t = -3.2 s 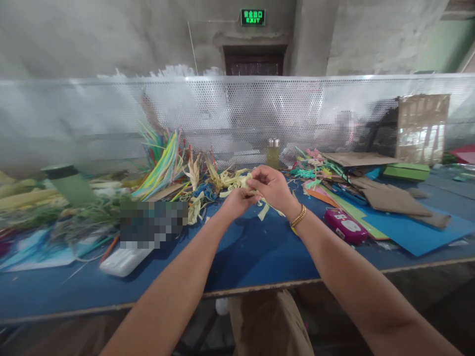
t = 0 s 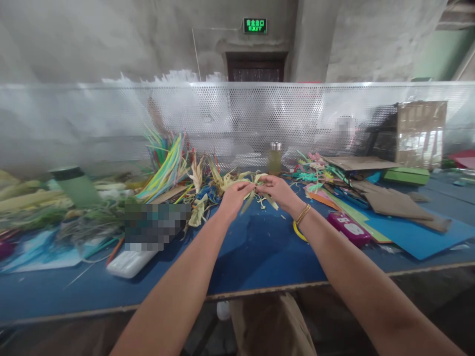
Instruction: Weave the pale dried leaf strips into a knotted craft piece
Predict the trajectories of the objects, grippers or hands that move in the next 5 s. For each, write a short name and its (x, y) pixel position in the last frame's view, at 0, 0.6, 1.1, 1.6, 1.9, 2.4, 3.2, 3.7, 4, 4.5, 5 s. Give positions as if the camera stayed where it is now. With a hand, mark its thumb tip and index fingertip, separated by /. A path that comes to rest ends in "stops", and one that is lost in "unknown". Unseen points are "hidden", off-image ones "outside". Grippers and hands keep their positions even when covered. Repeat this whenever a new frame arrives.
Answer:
left hand: (255, 185)/(256, 188) (258, 190)/(252, 195) (259, 191)/(256, 195) (256, 189)/(252, 189) (256, 192)/(252, 192) (258, 190)/(252, 196) (258, 193)/(254, 193) (262, 201)/(259, 201) (262, 200)/(258, 201) (253, 190)/(247, 186) (255, 187)/(255, 190)
right hand: (256, 189)/(256, 181) (255, 188)/(259, 192) (256, 185)/(261, 191) (255, 193)/(258, 192) (264, 193)/(263, 192) (259, 193)/(259, 194) (262, 185)/(262, 188) (255, 189)/(259, 195) (254, 187)/(257, 191) stops

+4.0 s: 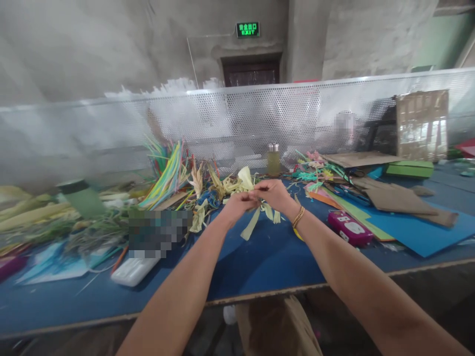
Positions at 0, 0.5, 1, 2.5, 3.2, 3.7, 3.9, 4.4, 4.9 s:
left hand: (260, 203)/(256, 204) (251, 193)/(244, 190) (252, 191)/(252, 193) (254, 199)/(255, 200) (255, 194)/(257, 200) (249, 193)/(251, 195) (251, 191)/(251, 193) (254, 195)/(247, 197) (253, 199)/(247, 200)
right hand: (251, 191)/(254, 194) (253, 194)/(253, 194) (257, 193)/(255, 194) (259, 188)/(261, 193) (263, 183)/(264, 188) (253, 191)/(254, 193) (255, 191)/(256, 192) (255, 194)/(255, 196) (257, 194)/(258, 196)

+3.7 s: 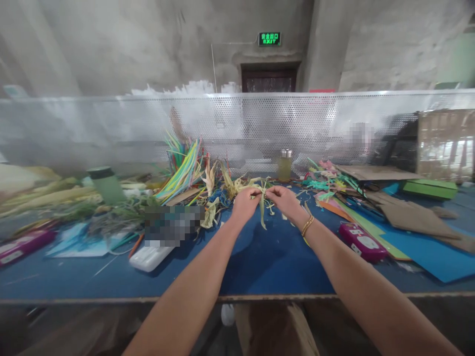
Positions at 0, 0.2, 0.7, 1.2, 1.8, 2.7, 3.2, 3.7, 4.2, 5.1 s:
left hand: (261, 196)/(263, 198) (264, 193)/(264, 195) (267, 197)/(259, 199) (265, 201)/(259, 202) (266, 202)/(262, 201) (267, 198)/(261, 200) (269, 206)/(268, 204) (268, 204)/(266, 203) (262, 193)/(261, 186) (258, 189)/(255, 186)
right hand: (265, 194)/(266, 196) (268, 194)/(268, 195) (267, 197)/(267, 198) (269, 198)/(269, 199) (266, 194)/(267, 201) (268, 191)/(271, 193) (263, 196)/(265, 201) (264, 195)/(265, 197) (261, 194)/(267, 203) (276, 180)/(274, 189)

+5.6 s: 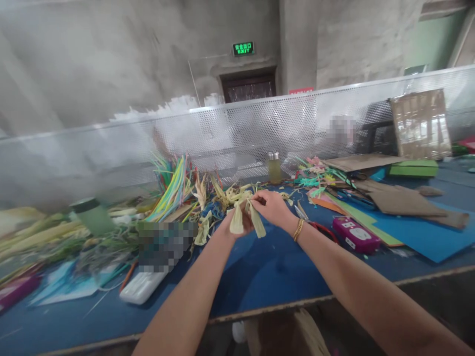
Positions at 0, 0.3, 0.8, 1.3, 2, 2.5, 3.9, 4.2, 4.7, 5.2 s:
pale dried leaf strip weaving: (245, 206) (252, 205) (254, 204) (245, 203) (245, 205) (247, 208) (244, 204) (244, 205) (249, 205) (254, 197)
left hand: (249, 199)/(252, 204) (251, 199)/(254, 197) (254, 200)/(254, 200) (252, 198)/(250, 198) (248, 197)/(246, 197) (250, 199)/(248, 199) (247, 196)/(247, 199) (248, 198)/(245, 202) (254, 201)/(254, 201) unknown
right hand: (254, 203)/(253, 206) (261, 196)/(262, 202) (258, 196)/(258, 200) (256, 197)/(256, 201) (250, 201)/(256, 206) (251, 202)/(259, 210) (253, 200)/(252, 205) (253, 202)/(252, 208) (260, 189)/(259, 194) (263, 190)/(268, 194)

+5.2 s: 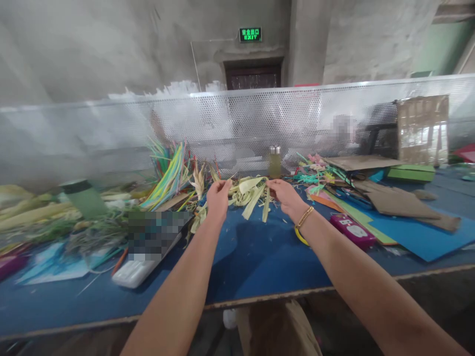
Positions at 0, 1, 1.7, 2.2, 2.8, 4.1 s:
pale dried leaf strip weaving: (253, 190) (251, 189) (249, 189) (250, 189) (248, 191) (247, 198)
right hand: (263, 183)/(267, 188) (255, 191)/(257, 190) (256, 191)/(258, 199) (255, 190)/(256, 195) (255, 193)/(255, 194) (256, 189)/(252, 189)

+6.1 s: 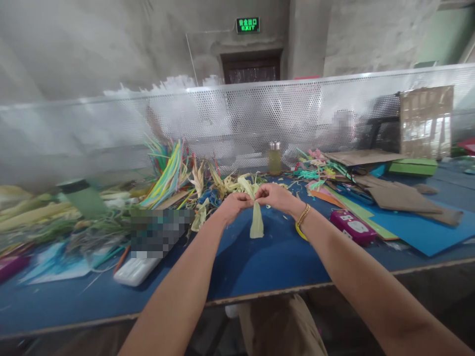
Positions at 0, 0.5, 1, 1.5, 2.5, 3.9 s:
pale dried leaf strip weaving: (255, 201) (254, 193) (260, 194) (254, 194) stops
left hand: (258, 204)/(253, 205) (255, 196)/(253, 193) (258, 197)/(258, 193) (252, 194)/(254, 193) (257, 195)/(256, 194) (256, 195)/(254, 197)
right hand: (257, 203)/(257, 200) (258, 192)/(258, 193) (260, 190)/(262, 194) (257, 192)/(261, 196) (257, 191)/(259, 191) (256, 189)/(261, 191)

